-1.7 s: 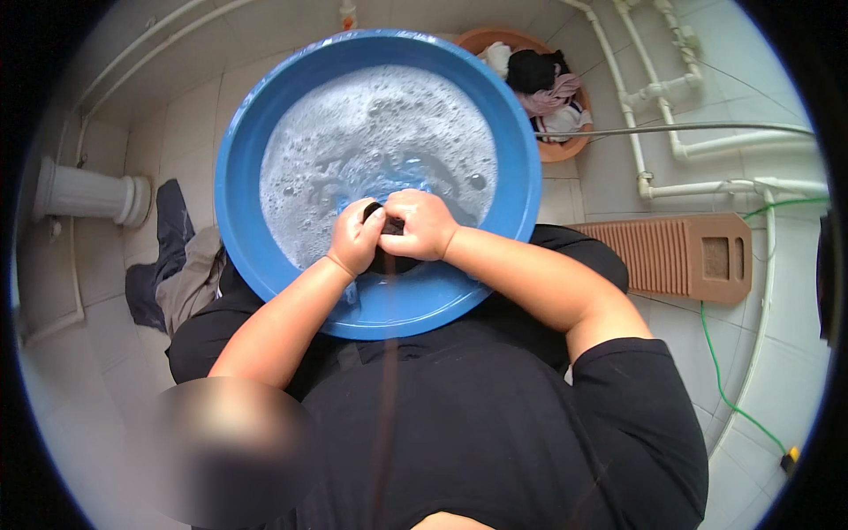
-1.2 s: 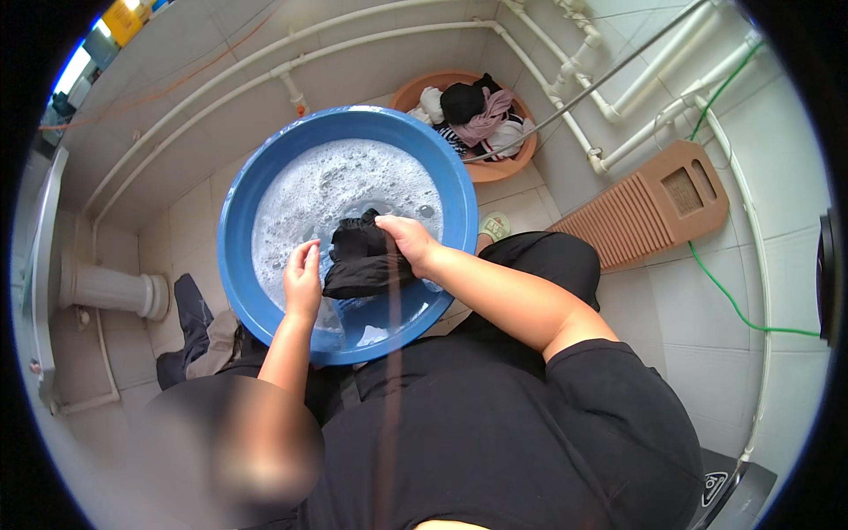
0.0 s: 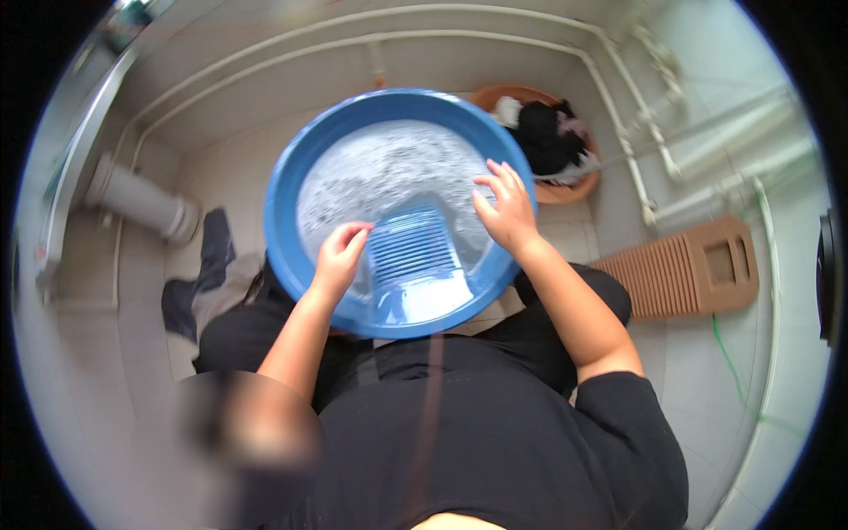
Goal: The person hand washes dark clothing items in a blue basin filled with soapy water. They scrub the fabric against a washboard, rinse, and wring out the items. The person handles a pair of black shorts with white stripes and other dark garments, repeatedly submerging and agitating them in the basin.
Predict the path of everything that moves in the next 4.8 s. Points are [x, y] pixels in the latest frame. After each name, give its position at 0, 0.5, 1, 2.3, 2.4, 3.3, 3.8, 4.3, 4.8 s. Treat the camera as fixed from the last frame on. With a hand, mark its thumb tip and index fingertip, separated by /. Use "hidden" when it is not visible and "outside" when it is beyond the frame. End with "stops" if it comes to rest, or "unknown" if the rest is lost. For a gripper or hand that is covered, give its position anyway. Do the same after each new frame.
black pants with white stripes: hidden [230, 287] [294, 344] [284, 335] [262, 344] [286, 245] [303, 274] [356, 273] [422, 238]
left hand: [364, 233]/[372, 227] [179, 293]/[184, 283] [339, 381]/[340, 383] [262, 344]/[273, 336] [227, 346]/[233, 333] [281, 365]/[271, 339] [212, 339]/[223, 296] [365, 376]/[369, 363] [295, 275]/[275, 253]
right hand: [476, 195]/[481, 179] [365, 246]/[361, 232] [379, 238]/[378, 233] [381, 256]/[380, 252] [376, 256]/[375, 251] [299, 230]/[289, 208] [370, 278]/[355, 232] [368, 286]/[354, 220] [546, 146]/[454, 112]

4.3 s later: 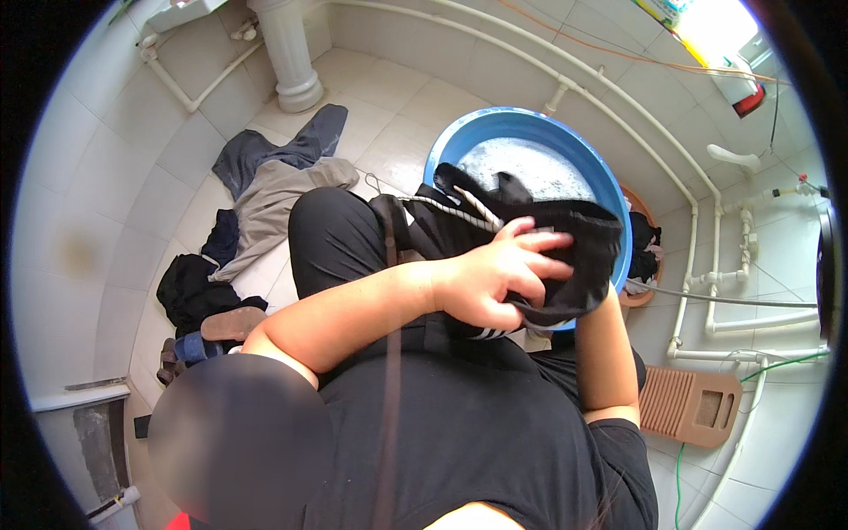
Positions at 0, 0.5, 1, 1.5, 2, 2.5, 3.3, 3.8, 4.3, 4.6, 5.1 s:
black pants with white stripes: [510, 238] [575, 249] [583, 264] [505, 194] [570, 110] [633, 172] [541, 207] [523, 186] [516, 178] [515, 178] [508, 182]
left hand: [508, 315]/[521, 306] [449, 204]/[438, 175] [459, 290]/[480, 255] [368, 119]/[373, 107] outside [753, 94]/[755, 108] [468, 244]/[506, 201] [499, 224]/[497, 196] [497, 204]/[486, 176] [494, 201]/[483, 174] [482, 211]/[470, 201]
right hand: [541, 252]/[543, 202] [703, 245]/[678, 197] [703, 245]/[700, 221] [632, 236]/[620, 218] [636, 230]/[620, 217] [583, 233]/[617, 203] [560, 273]/[579, 234] [532, 234]/[543, 206] [528, 218]/[539, 198] [527, 214]/[535, 204] [527, 219]/[539, 217]

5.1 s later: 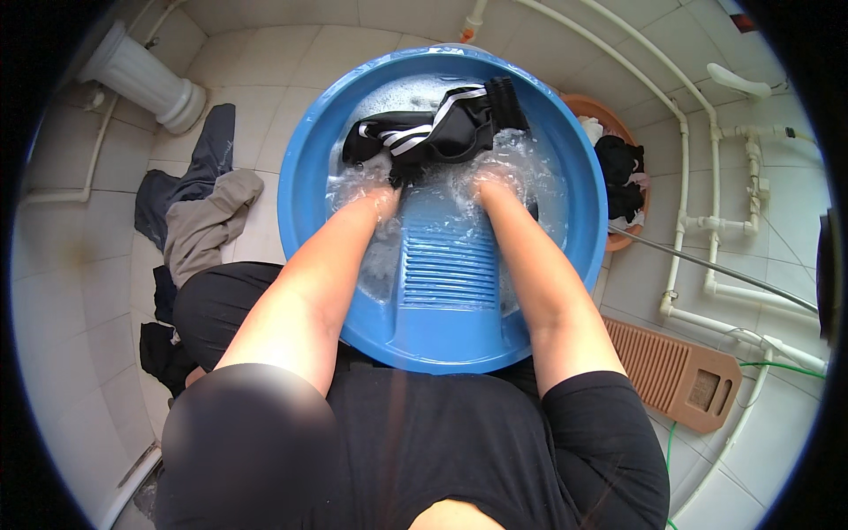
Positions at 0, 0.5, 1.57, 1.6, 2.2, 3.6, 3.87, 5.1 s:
black pants with white stripes: [431, 135] [423, 146] [423, 179] [428, 178] [452, 196] [457, 181] [461, 196] [470, 194]
left hand: [399, 191]/[385, 179] [395, 211]/[393, 190] [390, 266]/[390, 207] [391, 267]/[391, 208] [432, 193]/[420, 151] [431, 252]/[431, 212] [447, 279]/[442, 194] [462, 272]/[459, 218]
right hand: [463, 181]/[480, 170] [474, 196]/[480, 166] [446, 157]/[462, 158] [449, 157]/[464, 155] [476, 224]/[486, 215] [508, 203]/[526, 205] [514, 210]/[516, 194] [524, 230]/[520, 203]

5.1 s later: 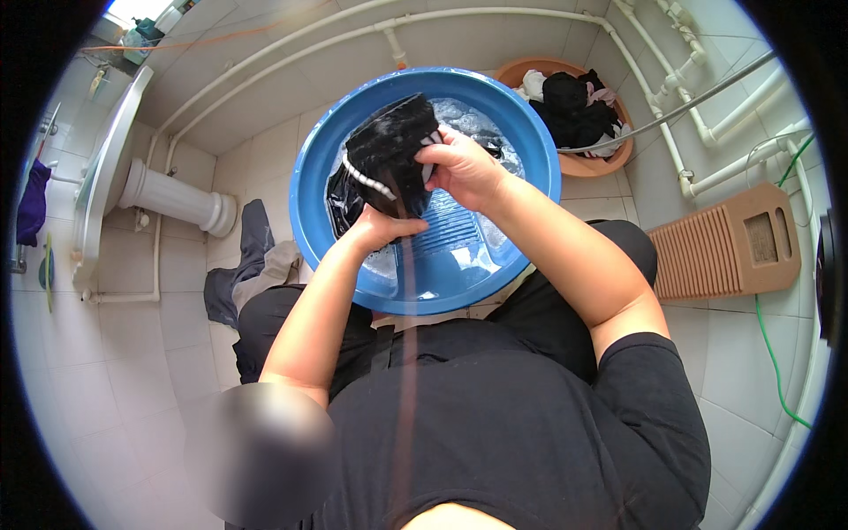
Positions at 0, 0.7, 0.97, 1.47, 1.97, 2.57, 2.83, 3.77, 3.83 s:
black pants with white stripes: [387, 156] [383, 119] [423, 101] [436, 117] [401, 177] [374, 176] [378, 156] [425, 181] [427, 179]
left hand: [424, 219]/[412, 185] [338, 22]/[369, 10] outside [308, 133]/[344, 135] [423, 215]/[414, 160] [352, 186]/[341, 105] [326, 179]/[321, 127] [381, 204]/[382, 175] [381, 202]/[382, 172]
right hand: [418, 152]/[410, 139] [407, 220]/[419, 153] [397, 175]/[395, 152] [526, 61]/[511, 51] [423, 216]/[413, 188] [411, 203]/[409, 147] [468, 117]/[457, 116] [493, 184]/[492, 170] [488, 182]/[487, 165]

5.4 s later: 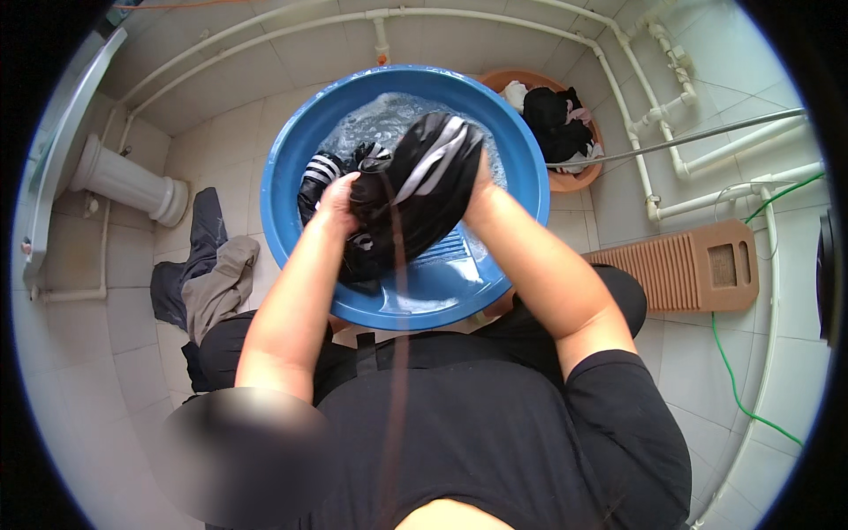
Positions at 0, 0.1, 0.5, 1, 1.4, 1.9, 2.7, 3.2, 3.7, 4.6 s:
black pants with white stripes: [398, 199] [398, 211] [375, 219] [375, 219] [355, 225] [356, 223] [371, 213] [356, 213] [379, 212] [388, 176]
left hand: [362, 171]/[376, 170] [368, 189]/[379, 180] [402, 195]/[402, 184] [385, 180]/[377, 182] [406, 214]/[398, 213] [406, 223]/[399, 219] [398, 190]/[391, 185] [407, 221]/[403, 217] [357, 172]/[361, 170] [385, 211]/[367, 170]
right hand: [413, 160]/[403, 153] [445, 162]/[440, 157] [411, 186]/[417, 187] [408, 169]/[422, 173] [414, 220]/[422, 218] [417, 234]/[424, 227] [408, 192]/[421, 184] [410, 230]/[423, 228] [432, 174]/[432, 187] [472, 176]/[450, 157]

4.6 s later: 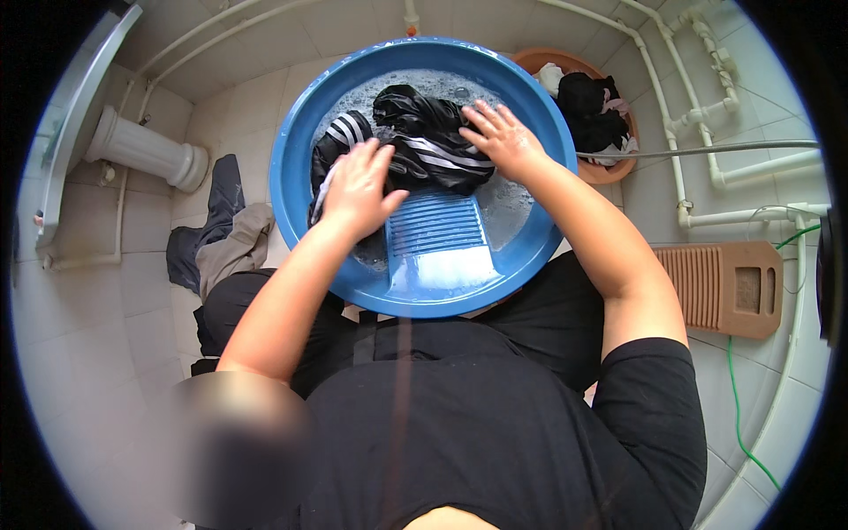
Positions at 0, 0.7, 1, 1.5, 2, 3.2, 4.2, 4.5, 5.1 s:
black pants with white stripes: [404, 152] [402, 142] [385, 150] [376, 148] [400, 169] [377, 174] [370, 195] [373, 176] [365, 195]
left hand: [398, 190]/[381, 146] [380, 155]/[399, 156] [392, 186]/[394, 149] [365, 196]/[367, 170] [401, 209]/[404, 182] [412, 174]/[399, 158] [421, 218]/[420, 210] [410, 168]/[403, 167] [420, 201]/[416, 213]
right hand: [495, 157]/[472, 136] [507, 102]/[506, 97] [463, 166]/[460, 135] [483, 169]/[480, 147] [447, 132]/[442, 119] [422, 182]/[437, 186] [426, 229]/[435, 214] [419, 173]/[436, 165] [415, 229]/[427, 221]

